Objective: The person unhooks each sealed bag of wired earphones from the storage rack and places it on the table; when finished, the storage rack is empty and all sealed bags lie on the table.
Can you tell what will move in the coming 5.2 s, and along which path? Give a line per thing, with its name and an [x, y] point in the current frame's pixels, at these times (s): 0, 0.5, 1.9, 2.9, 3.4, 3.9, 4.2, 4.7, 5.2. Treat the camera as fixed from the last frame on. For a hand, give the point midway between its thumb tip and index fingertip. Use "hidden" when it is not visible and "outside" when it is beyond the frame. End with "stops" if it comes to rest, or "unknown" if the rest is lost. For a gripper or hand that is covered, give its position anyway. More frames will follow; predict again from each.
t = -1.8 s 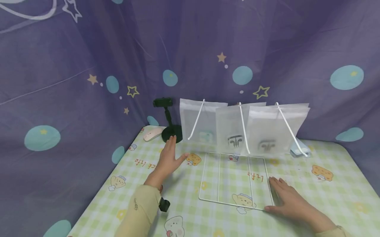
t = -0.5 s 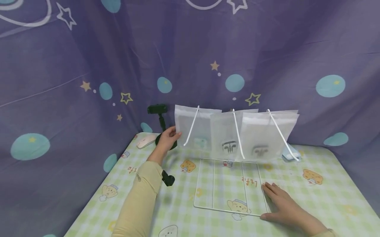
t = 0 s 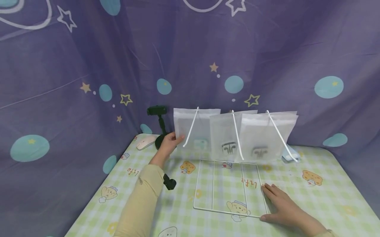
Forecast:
sealed bag of teal earphones: [194, 132] [195, 133] [188, 147] [183, 165] [185, 168] [170, 160] [148, 150] [161, 161] [172, 175]
left hand: [179, 135] [180, 142] [171, 157] [158, 173] [159, 176] [145, 171] [125, 167] [134, 171] [149, 176]

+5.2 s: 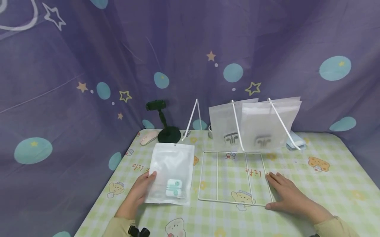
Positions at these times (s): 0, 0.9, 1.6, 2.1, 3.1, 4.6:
sealed bag of teal earphones: [170, 172] [178, 173] [176, 179] stops
left hand: [153, 172] [159, 172] [155, 170] [177, 162] [207, 138] [207, 142]

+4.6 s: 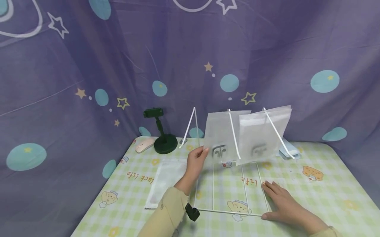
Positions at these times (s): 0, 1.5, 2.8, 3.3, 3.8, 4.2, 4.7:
sealed bag of black earphones: [224, 137] [227, 173] [228, 184] [198, 175] [159, 163] [127, 152] [141, 156]
left hand: [204, 149] [196, 175] [194, 187] [171, 179] unknown

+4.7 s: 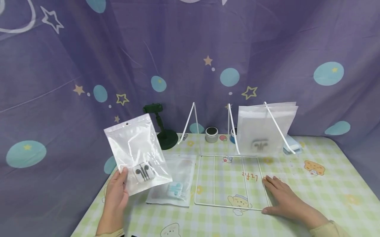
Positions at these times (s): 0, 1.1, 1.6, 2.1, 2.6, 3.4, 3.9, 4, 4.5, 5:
sealed bag of black earphones: [138, 154] hidden [132, 178] stops

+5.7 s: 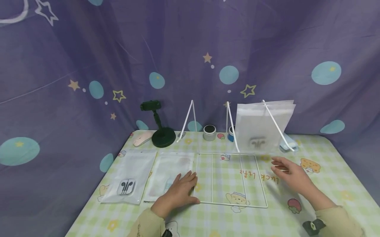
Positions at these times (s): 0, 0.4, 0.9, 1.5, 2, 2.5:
wide sealed bag of black earphones: [263, 129] [263, 129] [262, 129] [262, 130] [263, 134] [267, 139]
right hand: [267, 162] [277, 146] [271, 144] [263, 154] [266, 154] [274, 159]

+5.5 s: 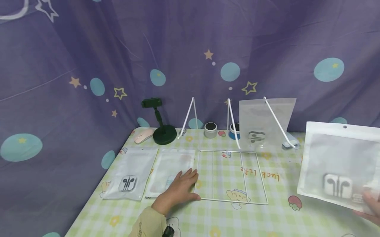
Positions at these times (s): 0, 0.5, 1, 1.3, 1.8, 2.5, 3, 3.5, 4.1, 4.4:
wide sealed bag of black earphones: hidden hidden [305, 182] [295, 181] [292, 181] [287, 182] stops

